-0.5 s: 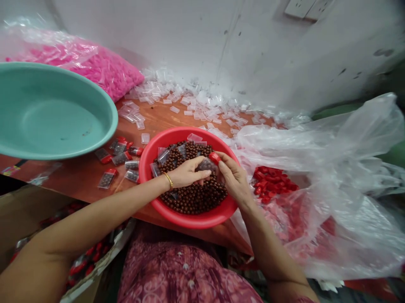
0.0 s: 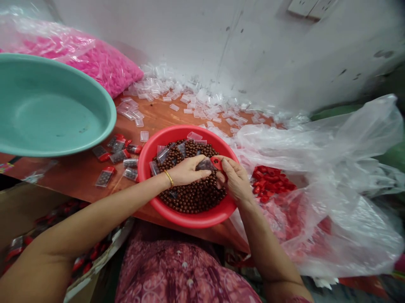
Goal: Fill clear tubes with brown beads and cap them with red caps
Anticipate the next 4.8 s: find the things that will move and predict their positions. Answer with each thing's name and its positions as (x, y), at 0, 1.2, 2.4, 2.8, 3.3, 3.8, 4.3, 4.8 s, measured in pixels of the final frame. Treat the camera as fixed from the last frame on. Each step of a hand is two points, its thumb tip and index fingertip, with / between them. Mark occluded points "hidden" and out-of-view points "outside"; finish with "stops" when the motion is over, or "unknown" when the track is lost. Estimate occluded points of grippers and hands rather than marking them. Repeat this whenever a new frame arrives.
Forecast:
red cap: hidden hidden hidden hidden hidden (251, 190) (262, 172) (219, 154)
left hand: (211, 173)/(209, 170) (212, 177)/(205, 176) (128, 145)/(118, 145) (182, 145)/(181, 147) (199, 152)/(199, 155) (202, 167)/(206, 163) (214, 169)/(210, 160) (209, 176)/(211, 171)
right hand: (222, 159)/(212, 158) (226, 149)/(212, 150) (254, 194)/(245, 188) (248, 192)/(245, 189) (248, 194)/(245, 191) (253, 194)/(250, 191) (260, 175)/(249, 173) (219, 161)/(214, 154)

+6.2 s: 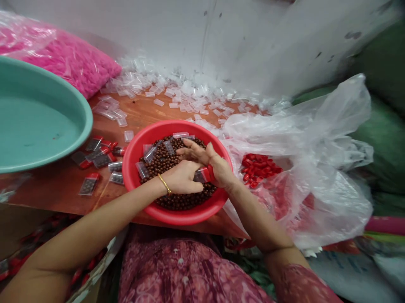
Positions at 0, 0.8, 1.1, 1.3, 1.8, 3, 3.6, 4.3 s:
clear plastic tube: (199, 176) (117, 135) hidden hidden hidden (101, 138) stops
red cap: (207, 174) (123, 129) hidden hidden hidden (113, 137) stops
clear plastic tube: (169, 147) (169, 147) (169, 147) (169, 147) (171, 149) (181, 171) (193, 149) (196, 166)
red cap: hidden hidden hidden hidden (260, 175) (254, 180) (251, 170) (204, 154)
left hand: (198, 186)/(199, 184) (135, 142)/(129, 139) (119, 137)/(112, 129) (157, 143)/(154, 143) (171, 146)/(165, 147) (184, 169)/(182, 172) (198, 158)/(195, 151) (196, 179)/(198, 172)
right hand: (208, 142)/(178, 141) (255, 163)/(249, 161) (248, 169)/(255, 170) (248, 170)/(251, 170) (266, 167)/(262, 169) (256, 172)/(251, 174) (248, 168)/(242, 161) (196, 160)/(195, 157)

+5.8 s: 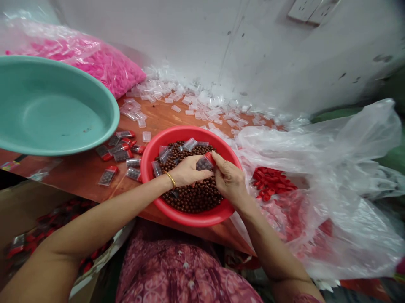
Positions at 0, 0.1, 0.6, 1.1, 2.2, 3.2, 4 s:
clear plastic tube: (204, 164) (203, 164) (201, 169) (207, 182) hidden hidden hidden
red cap: (209, 158) (208, 159) (207, 166) (214, 180) hidden hidden hidden
red cap: hidden hidden hidden hidden hidden (268, 179) (280, 172)
left hand: (215, 175)/(208, 170) (211, 176)/(207, 171) (204, 179)/(204, 175) (209, 190)/(206, 187) (135, 146)/(130, 139) (191, 163)/(188, 165) (218, 158)/(216, 154)
right hand: (217, 167)/(207, 152) (216, 169)/(207, 152) (212, 175)/(203, 160) (221, 144)/(197, 140) (258, 180)/(262, 182) (270, 183)/(269, 183) (279, 181)/(278, 175)

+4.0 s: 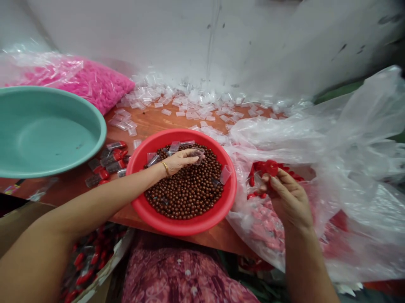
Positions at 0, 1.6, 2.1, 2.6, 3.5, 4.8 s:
clear plastic tube: (197, 156) (184, 161) (185, 156) (186, 160) (185, 161) hidden
red cap: (271, 167) (192, 148) (200, 150) (198, 151) (189, 152) (193, 191)
left hand: (202, 160)/(203, 156) (186, 170)/(191, 162) (187, 168)/(191, 158) (188, 170)/(192, 163) (188, 171)/(192, 164) unknown
right hand: (270, 178)/(270, 171) (180, 154)/(190, 157) (192, 150)/(198, 158) (200, 152)/(197, 157) (194, 158)/(186, 147) (190, 166)/(180, 153)

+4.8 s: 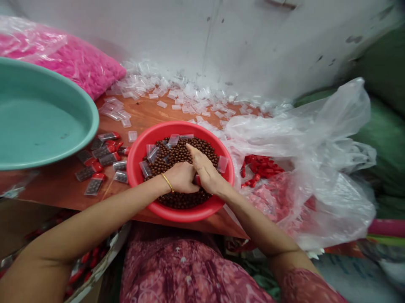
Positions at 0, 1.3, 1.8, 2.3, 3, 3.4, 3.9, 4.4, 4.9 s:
clear plastic tube: (173, 140) (173, 140) (173, 140) (184, 144) (197, 149) (197, 157) (200, 167) (203, 171) (203, 169)
red cap: hidden hidden (261, 155) (223, 161) (227, 160) (223, 157) (215, 152) (209, 155) (208, 151)
right hand: (198, 156)/(184, 144) (244, 170)/(246, 168) (254, 161)/(257, 159) (221, 167)/(219, 163) (224, 166)/(221, 160) (226, 161)/(218, 158) (211, 159)/(209, 152) (206, 164)/(202, 155) (206, 157)/(201, 152)

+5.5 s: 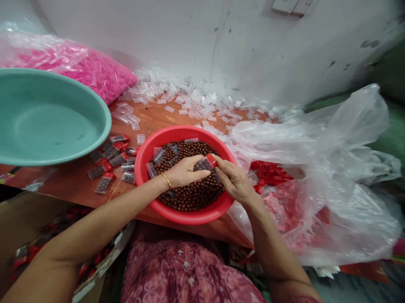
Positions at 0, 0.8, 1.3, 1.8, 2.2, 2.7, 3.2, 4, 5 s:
clear plastic tube: (203, 165) (202, 181) (199, 179) hidden hidden hidden hidden hidden hidden
red cap: (211, 160) (209, 180) (207, 179) hidden hidden hidden hidden hidden hidden
clear plastic tube: (229, 168) (229, 168) (229, 168) (229, 168) (229, 168) (229, 162) (201, 160) (204, 151) (204, 165)
red cap: hidden hidden hidden hidden (250, 182) (248, 183) (248, 182) (261, 178) (214, 153)
left hand: (214, 173)/(208, 170) (212, 190)/(202, 189) (210, 184)/(203, 185) (127, 138)/(118, 138) (213, 170)/(207, 169) (235, 166)/(223, 168) (194, 163)/(194, 163) (208, 159)/(204, 151) (205, 172)/(206, 170)
right hand: (215, 170)/(207, 154) (221, 142)/(193, 147) (227, 146)/(199, 133) (255, 182)/(259, 192) (249, 182)/(253, 185) (248, 182)/(251, 185) (247, 182)/(250, 184) (260, 179)/(261, 179) (209, 162)/(206, 158)

